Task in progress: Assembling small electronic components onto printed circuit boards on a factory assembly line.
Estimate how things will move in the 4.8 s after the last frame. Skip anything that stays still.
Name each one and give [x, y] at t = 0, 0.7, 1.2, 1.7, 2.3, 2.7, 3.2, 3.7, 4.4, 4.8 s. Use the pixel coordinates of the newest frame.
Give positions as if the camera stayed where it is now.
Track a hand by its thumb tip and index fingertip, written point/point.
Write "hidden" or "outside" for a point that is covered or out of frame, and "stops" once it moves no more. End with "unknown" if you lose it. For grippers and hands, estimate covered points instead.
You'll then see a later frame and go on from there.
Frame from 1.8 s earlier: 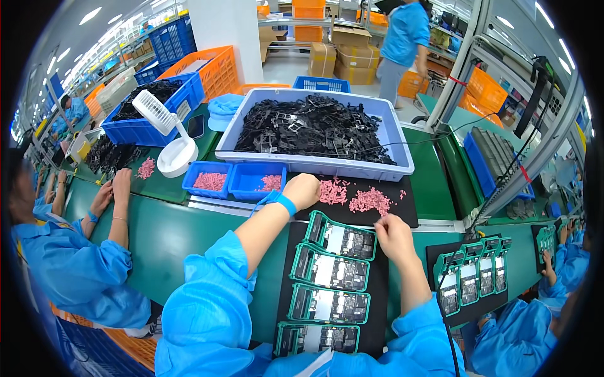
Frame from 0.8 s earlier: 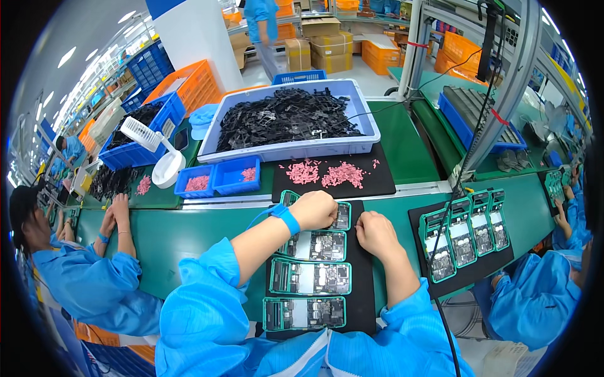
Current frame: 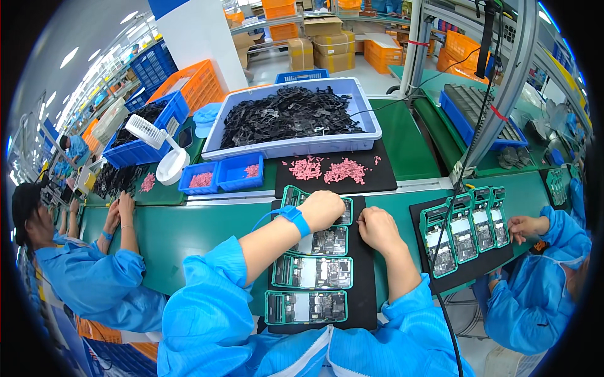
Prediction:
left hand: [331, 214]/[331, 213] [335, 221]/[331, 214] [337, 220]/[333, 216] [336, 219]/[334, 215] [327, 183]/[326, 181] [330, 186]/[327, 182] [329, 186]/[327, 185] [328, 185]/[327, 184] [337, 200]/[334, 199] [337, 204]/[334, 203]
right hand: [361, 222]/[364, 221] [353, 228]/[355, 227] [339, 243]/[341, 242] [349, 253]/[334, 248] [351, 196]/[352, 194] [342, 182]/[344, 180] [343, 181]/[343, 180] [352, 188]/[352, 185] [363, 218]/[365, 219] [364, 219]/[365, 218]

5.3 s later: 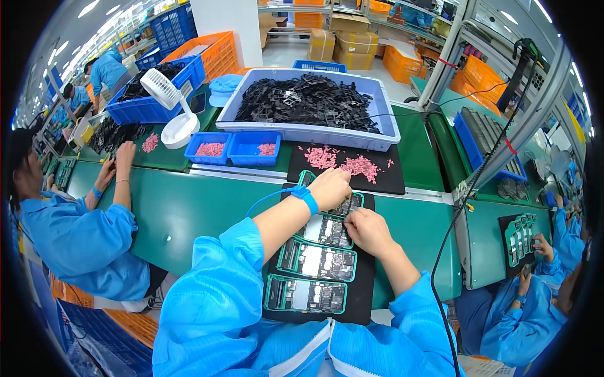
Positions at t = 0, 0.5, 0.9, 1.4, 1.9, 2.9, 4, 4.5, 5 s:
left hand: [344, 197]/[343, 197] [345, 197]/[348, 197] [341, 177]/[342, 174] [344, 173]/[342, 174] [344, 177]/[341, 177] [271, 226]/[273, 223] [275, 221]/[274, 220] [327, 286]/[324, 285] [326, 285]/[322, 284]
right hand: [348, 224]/[351, 223] [348, 226]/[350, 226] [352, 229]/[348, 223] [377, 186]/[378, 185] [380, 184]/[380, 185] [370, 241]/[371, 240] [354, 260]/[346, 254] [367, 238]/[364, 234] [367, 240]/[364, 236]

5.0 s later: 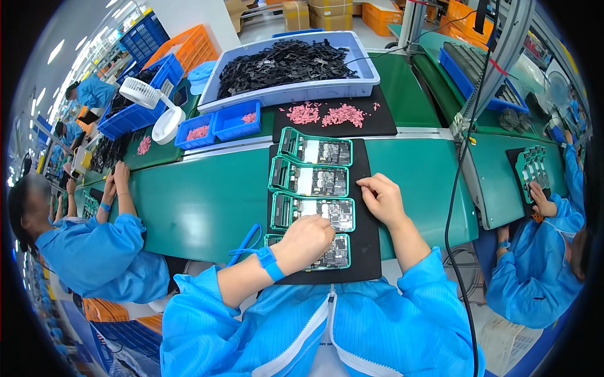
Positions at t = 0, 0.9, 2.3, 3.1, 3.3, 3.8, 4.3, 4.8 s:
black tray with four phones in green fixtures: [319, 197] [319, 197] [324, 199] [473, 186] stops
left hand: [330, 240]/[326, 240] [325, 253]/[326, 245] [253, 202]/[252, 195] [259, 210]/[257, 206] [258, 207]/[256, 199] [300, 136]/[299, 135] [322, 130]/[320, 130] [351, 120]/[347, 121]

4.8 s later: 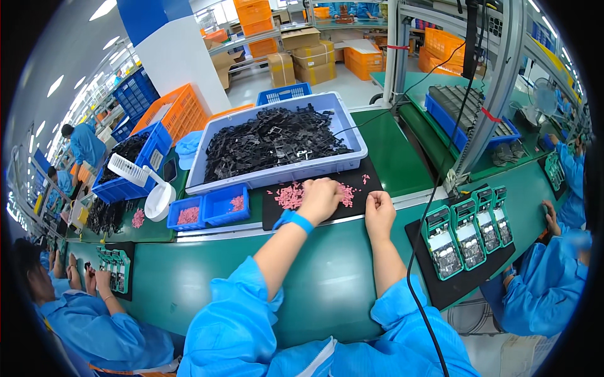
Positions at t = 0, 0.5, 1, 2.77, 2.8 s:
left hand: [339, 196]/[336, 197] [356, 179]/[357, 180] [351, 192]/[348, 192] [298, 268]/[295, 269] [297, 269]/[295, 269]
right hand: [369, 197]/[369, 197] [370, 196]/[371, 196] [367, 196]/[368, 197] [355, 200]/[358, 201] [354, 199]/[357, 200]

